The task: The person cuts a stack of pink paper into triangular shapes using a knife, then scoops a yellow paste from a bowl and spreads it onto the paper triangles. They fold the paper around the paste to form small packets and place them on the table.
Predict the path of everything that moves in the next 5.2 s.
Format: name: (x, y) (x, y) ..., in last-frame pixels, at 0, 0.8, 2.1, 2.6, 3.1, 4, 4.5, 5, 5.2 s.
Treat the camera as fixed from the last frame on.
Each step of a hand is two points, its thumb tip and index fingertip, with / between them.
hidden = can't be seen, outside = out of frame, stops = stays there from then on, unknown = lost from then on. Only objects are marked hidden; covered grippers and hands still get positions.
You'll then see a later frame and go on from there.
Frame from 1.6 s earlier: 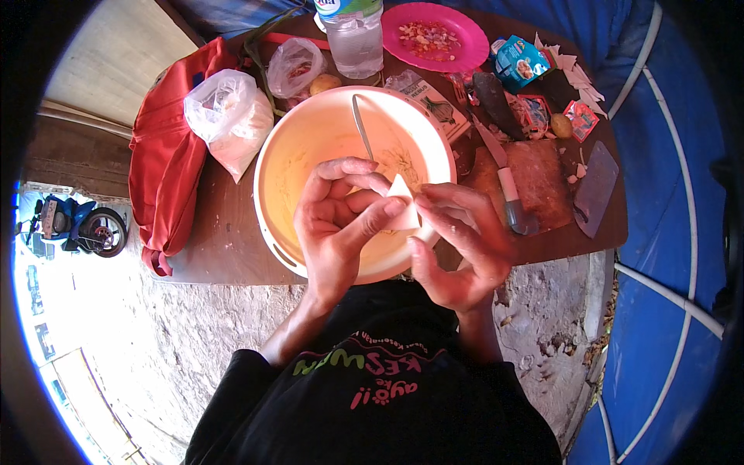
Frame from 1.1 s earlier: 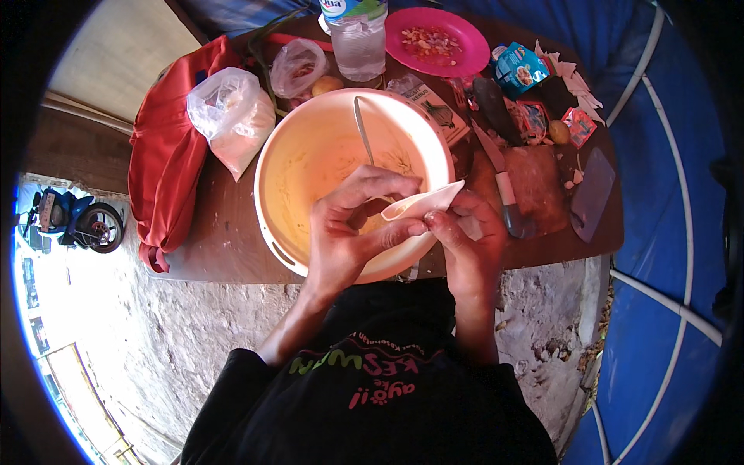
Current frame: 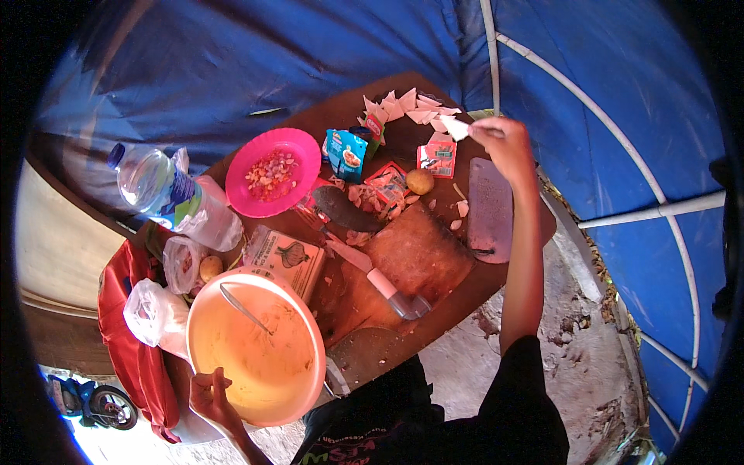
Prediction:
large orange mixing bowl: (256, 346) (256, 346) (257, 348) (220, 368) stops
kitchen knife: (374, 276) (374, 276) (363, 262) (361, 285) (371, 316) (416, 296) (409, 276) (414, 234) (388, 212)
left hand: (213, 371)/(217, 381) (194, 370)/(206, 373) (221, 377)/(198, 348) (176, 396)/(150, 388) (343, 290)/(330, 281) (333, 244)/(340, 250) (337, 251)/(342, 263) (319, 290)/(312, 274) (326, 312)/(283, 287)
right hand: (471, 130)/(471, 128) (389, 108)/(382, 106) (382, 283)/(392, 266) (374, 310)/(386, 290) (381, 340)/(397, 323) (424, 318)/(436, 303) (415, 274)/(424, 264) (417, 238)/(424, 228) (381, 215)/(394, 195)

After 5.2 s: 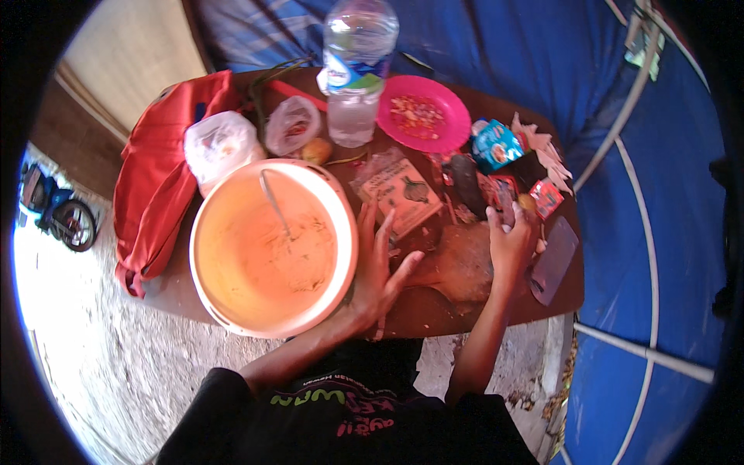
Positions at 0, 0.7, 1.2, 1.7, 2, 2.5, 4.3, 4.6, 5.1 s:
kitchen knife: (508, 212) (506, 229) stops
plastic pack of dumpling wrappers: (399, 193) (403, 206) (419, 203) (420, 210) (410, 202) (418, 209) (416, 211) (418, 206) (428, 212)
left hand: (416, 256)/(392, 211) (418, 247)/(367, 207) (433, 240)/(380, 178) (432, 241)/(386, 177) (442, 234)/(380, 173) (412, 239)/(391, 201) (421, 210)/(409, 174) (423, 207)/(408, 172) (443, 265)/(405, 174)
right hand: (492, 209)/(507, 202) (393, 196)/(406, 177) (405, 227)/(441, 204) (423, 206)/(423, 196) (435, 201)/(423, 201) (418, 171)/(410, 173) (438, 217)/(434, 211) (438, 216)/(442, 209) (448, 218)/(450, 214)

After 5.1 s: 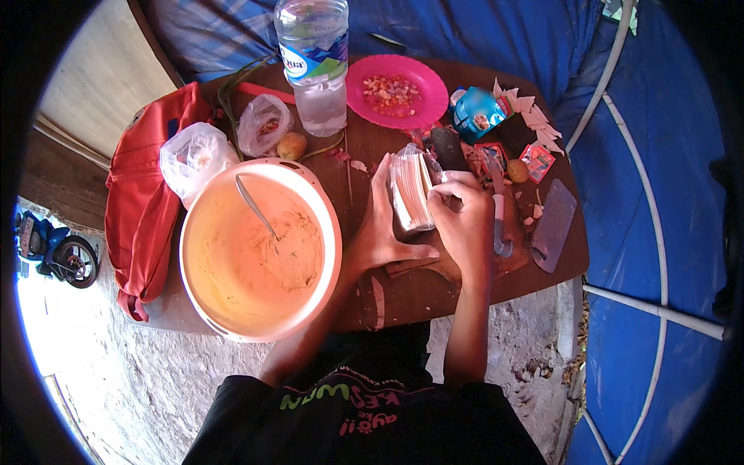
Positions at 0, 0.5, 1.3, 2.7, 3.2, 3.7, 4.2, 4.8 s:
kitchen knife: (499, 198) (499, 198) (499, 198) (502, 266) (439, 264) (470, 246) (474, 246) (449, 269)
plastic pack of dumpling wrappers: (413, 191) (407, 186) (368, 161) stops
pale pink wrapper sheet: hidden (487, 175) (484, 235) (407, 298) (401, 298) (390, 292) (387, 293) (384, 295)
left hand: (435, 244)/(384, 156) (429, 222)/(371, 157) (373, 170)/(311, 157) (402, 303)/(412, 289) (395, 297)/(401, 276) (381, 290)/(375, 255) (378, 289)/(379, 267) (375, 294)/(382, 281)
right hand: (434, 195)/(435, 190) (534, 184)/(525, 171) (508, 239)/(509, 228) (509, 280)/(508, 271) (452, 283)/(452, 270) (476, 260)/(473, 252) (482, 259)/(479, 251) (458, 283)/(456, 273)

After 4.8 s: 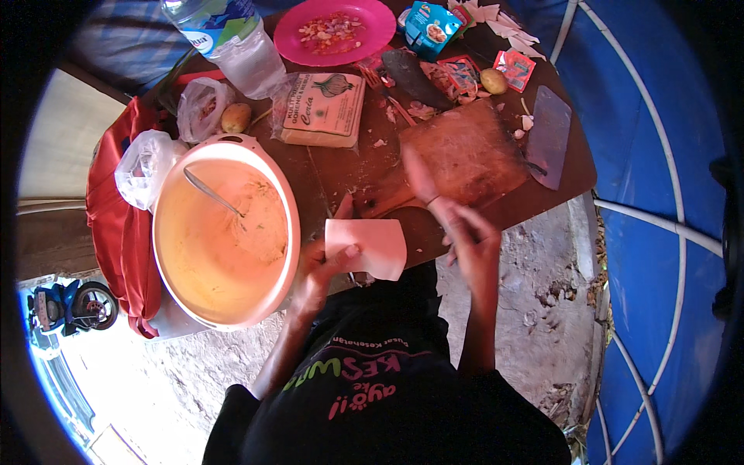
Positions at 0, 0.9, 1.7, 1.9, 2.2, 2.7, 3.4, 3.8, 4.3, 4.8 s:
kitchen knife: (434, 202) (487, 183) (497, 193) (482, 200) (496, 192) (456, 198) (471, 188) (498, 174) (444, 194) (370, 221)
pale pink wrapper sheet: (366, 246) (408, 207) (377, 266) (377, 260) (360, 247) (365, 247) (357, 245) (363, 247) (366, 251) (371, 283)
left hand: (354, 247)/(363, 231) (401, 219)/(408, 187) (358, 267)/(370, 242) (357, 258)/(365, 236) (339, 247)/(349, 226) (349, 243)/(351, 214) (342, 240)/(342, 208) (351, 245)/(339, 204) (352, 251)/(343, 209) (366, 292)/(375, 265)
right hand: (449, 216)/(446, 205) (506, 198)/(499, 185) (510, 204)/(509, 192) (494, 216)/(492, 204) (498, 209)/(497, 198) (480, 205)/(477, 194) (494, 196)/(491, 184) (499, 191)/(498, 179) (456, 210)/(454, 199) (410, 229)/(406, 216)

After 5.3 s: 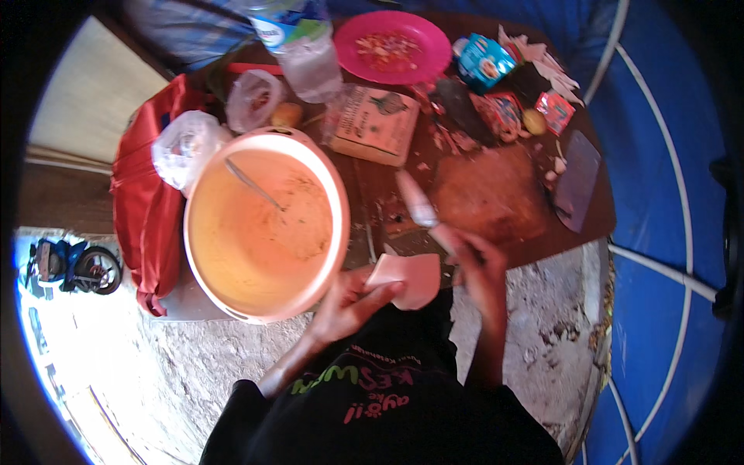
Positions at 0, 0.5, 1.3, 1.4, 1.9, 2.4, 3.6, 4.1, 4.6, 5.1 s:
kitchen knife: (432, 227) (472, 238) (554, 184) (563, 195) (525, 219) (521, 204) (515, 198) (505, 181) (507, 207) (506, 207)
pale pink wrapper sheet: (406, 279) (420, 249) (499, 196) (497, 197) (500, 199) (501, 200) (503, 199) (500, 185) (508, 193) (506, 196)
left hand: (396, 290)/(405, 281) (411, 261)/(417, 247) (478, 193)/(473, 171) (477, 197)/(474, 164) (496, 240)/(508, 184) (495, 196)/(497, 159) stops
right hand: (467, 238)/(464, 228) (488, 254)/(484, 254) (543, 197)/(548, 196) (550, 206)/(552, 205) (525, 240)/(527, 222) (529, 218)/(528, 204) (522, 211)/(521, 196) (510, 193)/(510, 184) (508, 223)/(512, 209) (508, 220)/(511, 209)

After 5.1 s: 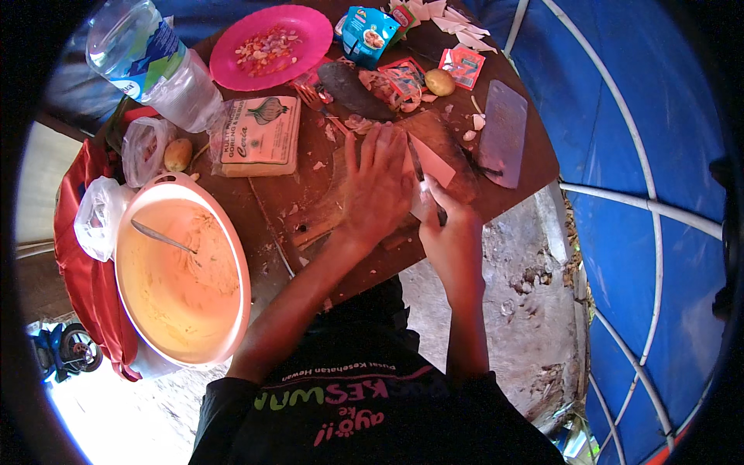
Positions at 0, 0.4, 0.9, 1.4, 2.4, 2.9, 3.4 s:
kitchen knife: (422, 183) (425, 210) (427, 224) (429, 235) (453, 219) (447, 219) (440, 222)
pale pink wrapper sheet: (423, 170) (420, 172) (421, 173) (420, 174) (415, 172) (413, 174) (390, 179)
left hand: (408, 176)/(400, 133) (407, 175)/(400, 131) (409, 180)/(400, 129) (410, 194)/(400, 131) (411, 191)/(400, 127) (391, 203)/(415, 171) (392, 188)/(379, 163)
right hand: (427, 196)/(429, 183) (429, 223)/(432, 206) (431, 235)/(436, 215) (432, 254)/(437, 231) (452, 234)/(457, 217) (443, 237)/(450, 221) (440, 245)/(448, 222)

